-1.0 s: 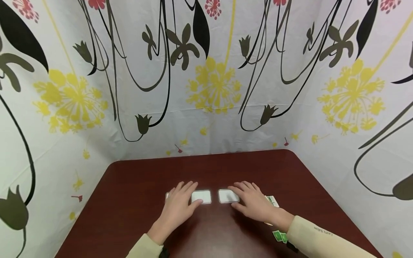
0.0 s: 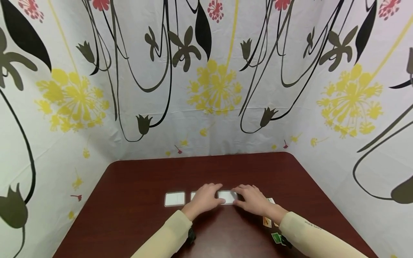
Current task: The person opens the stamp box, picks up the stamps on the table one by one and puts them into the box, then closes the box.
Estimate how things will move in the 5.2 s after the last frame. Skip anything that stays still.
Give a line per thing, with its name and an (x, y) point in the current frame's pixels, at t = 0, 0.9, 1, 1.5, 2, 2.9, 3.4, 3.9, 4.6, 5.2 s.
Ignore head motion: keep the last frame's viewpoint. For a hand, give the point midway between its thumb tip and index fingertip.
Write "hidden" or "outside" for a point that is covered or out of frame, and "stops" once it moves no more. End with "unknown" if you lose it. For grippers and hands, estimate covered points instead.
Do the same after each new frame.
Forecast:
clear plastic box lid: (227, 197) (227, 197) (227, 197) (228, 197) (228, 197) (228, 197) (227, 196) (227, 193) (225, 181) (224, 169)
left hand: (227, 193) (228, 198) (228, 198) (228, 199) (228, 199) (228, 198) (228, 197) (227, 194) (225, 182) (225, 170)
right hand: (236, 197) (236, 200) (235, 199) (235, 196) (235, 197) (235, 197) (235, 195) (236, 192) (235, 182) (234, 171)

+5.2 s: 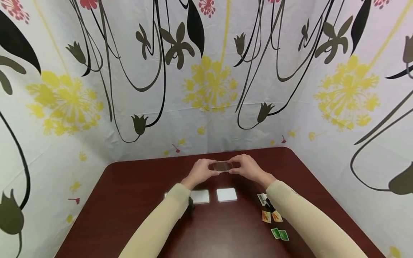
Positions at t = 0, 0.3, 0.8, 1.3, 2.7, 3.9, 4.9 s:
left hand: (222, 167) (221, 167) (222, 170) (221, 171) (220, 169) (209, 171) (199, 191)
right hand: (232, 168) (232, 167) (231, 170) (231, 172) (232, 170) (223, 169) (209, 193)

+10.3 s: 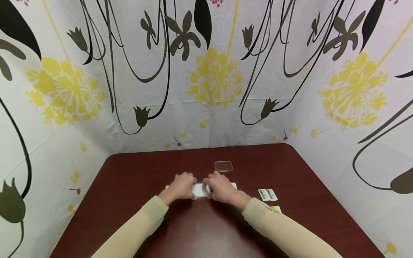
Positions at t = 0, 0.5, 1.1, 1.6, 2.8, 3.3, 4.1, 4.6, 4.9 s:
clear plastic box lid: (201, 190) (201, 190) (201, 190) (201, 190) (201, 190) (201, 189) (201, 179) (201, 172) (201, 168)
left hand: (200, 193) (200, 193) (200, 193) (200, 194) (201, 193) (201, 192) (201, 181) (200, 172) (201, 168)
right hand: (210, 193) (210, 193) (210, 193) (210, 193) (210, 192) (210, 190) (210, 182) (210, 173) (211, 170)

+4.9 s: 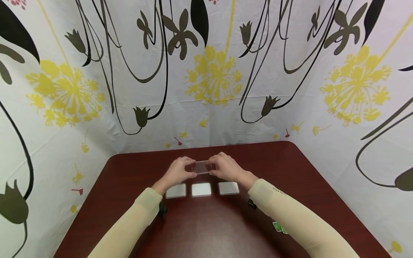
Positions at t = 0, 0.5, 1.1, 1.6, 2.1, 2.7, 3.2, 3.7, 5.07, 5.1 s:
left hand: (200, 167) (200, 163) (201, 166) (202, 169) (201, 169) (199, 168) (198, 168) (193, 167) (176, 187) (176, 188)
right hand: (211, 169) (211, 164) (210, 168) (211, 169) (211, 170) (210, 169) (209, 169) (208, 167) (186, 186) (186, 187)

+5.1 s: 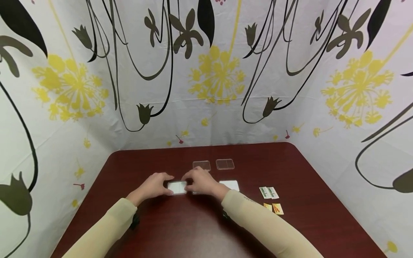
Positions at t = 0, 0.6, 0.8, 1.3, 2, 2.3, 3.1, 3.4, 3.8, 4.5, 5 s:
clear plastic box lid: (177, 188) (177, 188) (177, 188) (177, 188) (177, 188) (177, 188) (177, 188) (177, 187) (176, 181) (177, 167) (178, 162)
left hand: (178, 185) (178, 189) (179, 190) (178, 190) (178, 190) (178, 191) (179, 190) (179, 189) (178, 183) (177, 168) (177, 163)
right hand: (187, 185) (185, 190) (186, 190) (184, 190) (185, 190) (185, 190) (185, 190) (185, 189) (186, 183) (187, 169) (187, 164)

